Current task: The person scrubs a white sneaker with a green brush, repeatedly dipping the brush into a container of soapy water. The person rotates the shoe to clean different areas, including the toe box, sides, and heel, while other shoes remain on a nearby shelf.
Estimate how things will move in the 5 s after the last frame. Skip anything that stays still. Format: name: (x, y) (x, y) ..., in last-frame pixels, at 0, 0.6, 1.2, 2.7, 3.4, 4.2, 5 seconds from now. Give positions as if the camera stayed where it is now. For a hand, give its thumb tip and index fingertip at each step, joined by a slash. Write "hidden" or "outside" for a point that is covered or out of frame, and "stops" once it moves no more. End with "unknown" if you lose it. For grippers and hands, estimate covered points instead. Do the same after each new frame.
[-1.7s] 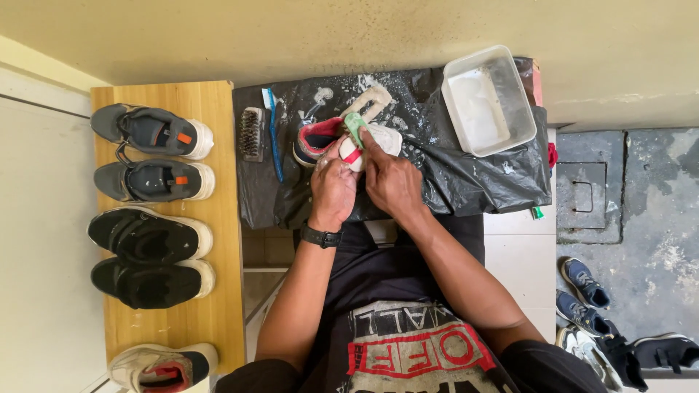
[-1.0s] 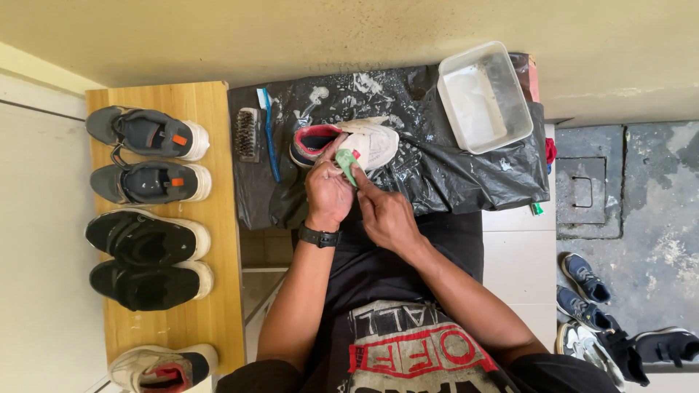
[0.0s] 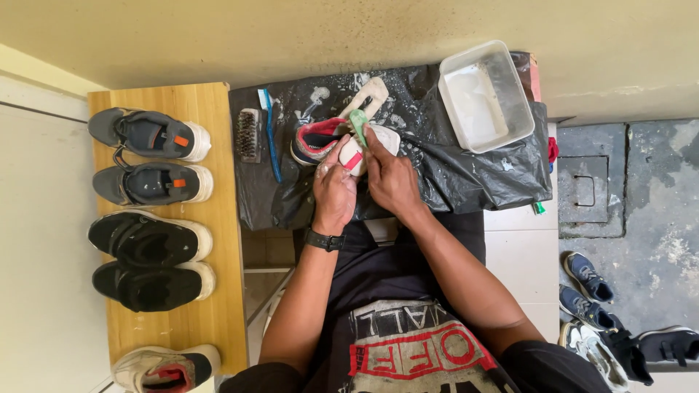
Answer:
green scrubbing brush: (359, 124) (355, 166) (372, 129) (364, 136) (367, 127) (364, 163) (363, 129)
right hand: (371, 157)/(364, 124) (368, 200)/(361, 169) (378, 161)/(374, 131) (369, 168)/(367, 137) (371, 158)/(367, 128) (376, 196)/(371, 162) (369, 162)/(366, 130)

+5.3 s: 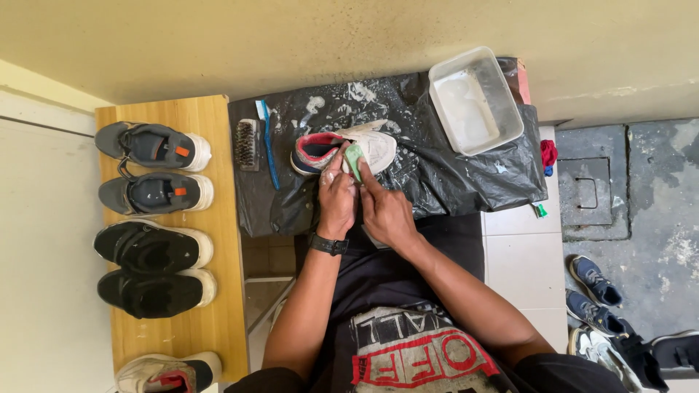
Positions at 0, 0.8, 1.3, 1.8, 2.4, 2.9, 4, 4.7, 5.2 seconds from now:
green scrubbing brush: (355, 159) (345, 158) (337, 151) (351, 164) (374, 179) (372, 179) (357, 131) (360, 169) (338, 139)
left hand: (355, 179)/(349, 143) (355, 190)/(349, 144) (338, 171)/(345, 143) (358, 190)/(347, 144) (368, 188)/(346, 143) (368, 186)/(348, 141) (348, 168)/(340, 142) (347, 166)/(341, 138) (355, 168)/(365, 164)
right hand: (367, 192)/(360, 159) (361, 189)/(351, 159) (355, 184)/(343, 155) (370, 194)/(358, 165) (393, 204)/(382, 178) (390, 207)/(380, 182) (366, 164)/(360, 133) (378, 199)/(367, 170) (358, 172)/(344, 140)

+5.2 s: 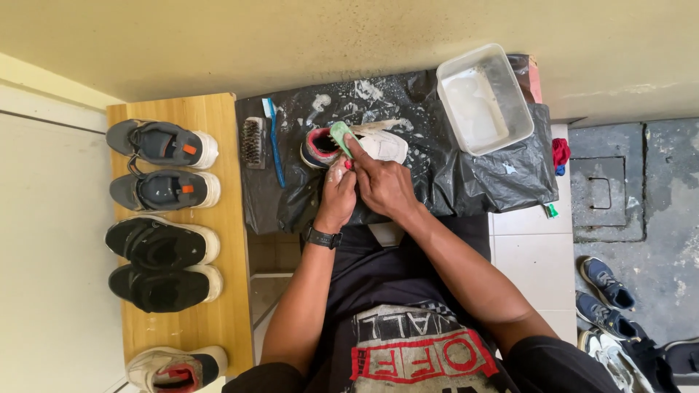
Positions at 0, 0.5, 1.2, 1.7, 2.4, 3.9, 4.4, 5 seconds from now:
green scrubbing brush: (342, 136) (348, 147) (372, 153) (350, 126) (355, 135) (338, 125) (366, 149) (355, 139)
left hand: (358, 166)/(368, 162) (358, 164)/(363, 154) (350, 146)/(353, 125) (354, 146)/(361, 132) (358, 149)/(362, 136) (354, 147)/(363, 141) (354, 148)/(356, 134) (353, 149)/(361, 139)
right hand: (362, 170)/(347, 137) (370, 176)/(352, 149) (392, 181)/(377, 153) (366, 158)/(354, 124) (373, 168)/(360, 134) (355, 155)/(342, 122) (387, 179)/(373, 149) (373, 171)/(360, 137)

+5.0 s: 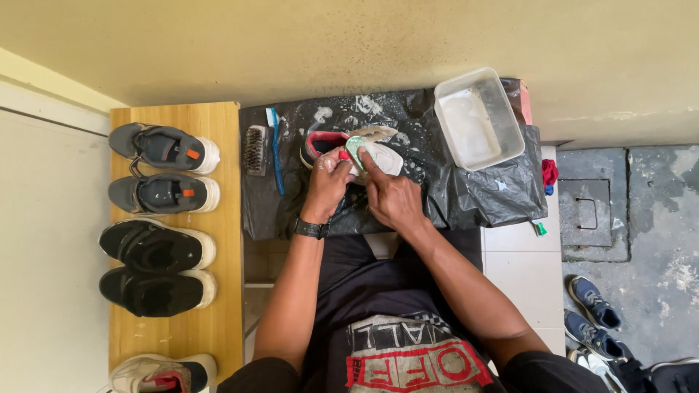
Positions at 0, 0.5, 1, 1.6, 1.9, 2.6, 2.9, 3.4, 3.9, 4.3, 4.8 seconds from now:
green scrubbing brush: (357, 151) (341, 138) (364, 149) (372, 154) (362, 144) (337, 135) (348, 149) (376, 165) (355, 150) (339, 135) (352, 151)
left hand: (354, 160)/(362, 150) (349, 163)/(360, 154) (349, 155)/(353, 154) (348, 156)/(353, 152) (350, 155)/(355, 153) (352, 158)/(358, 167) (355, 162)/(355, 170) (350, 159)/(354, 158) (353, 158)/(357, 159) stops
right hand: (373, 182)/(362, 149) (358, 171)/(346, 135) (379, 180)/(368, 148) (385, 184)/(376, 152) (375, 175)/(366, 144) (353, 162)/(341, 132) (365, 178)/(353, 148) (394, 190)/(381, 162) (369, 180)/(359, 148) (356, 163)/(343, 131) (372, 181)/(358, 152)

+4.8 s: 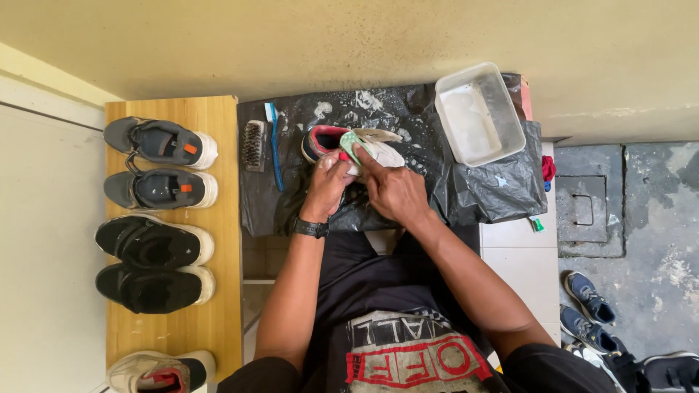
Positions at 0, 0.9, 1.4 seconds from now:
green scrubbing brush: (352, 146) (390, 160) (400, 152)
left hand: (352, 159)/(357, 160) (348, 155)/(348, 132) (334, 162)/(358, 147)
right hand: (372, 177)/(358, 148) (402, 191)/(393, 158) (412, 178)/(406, 149)

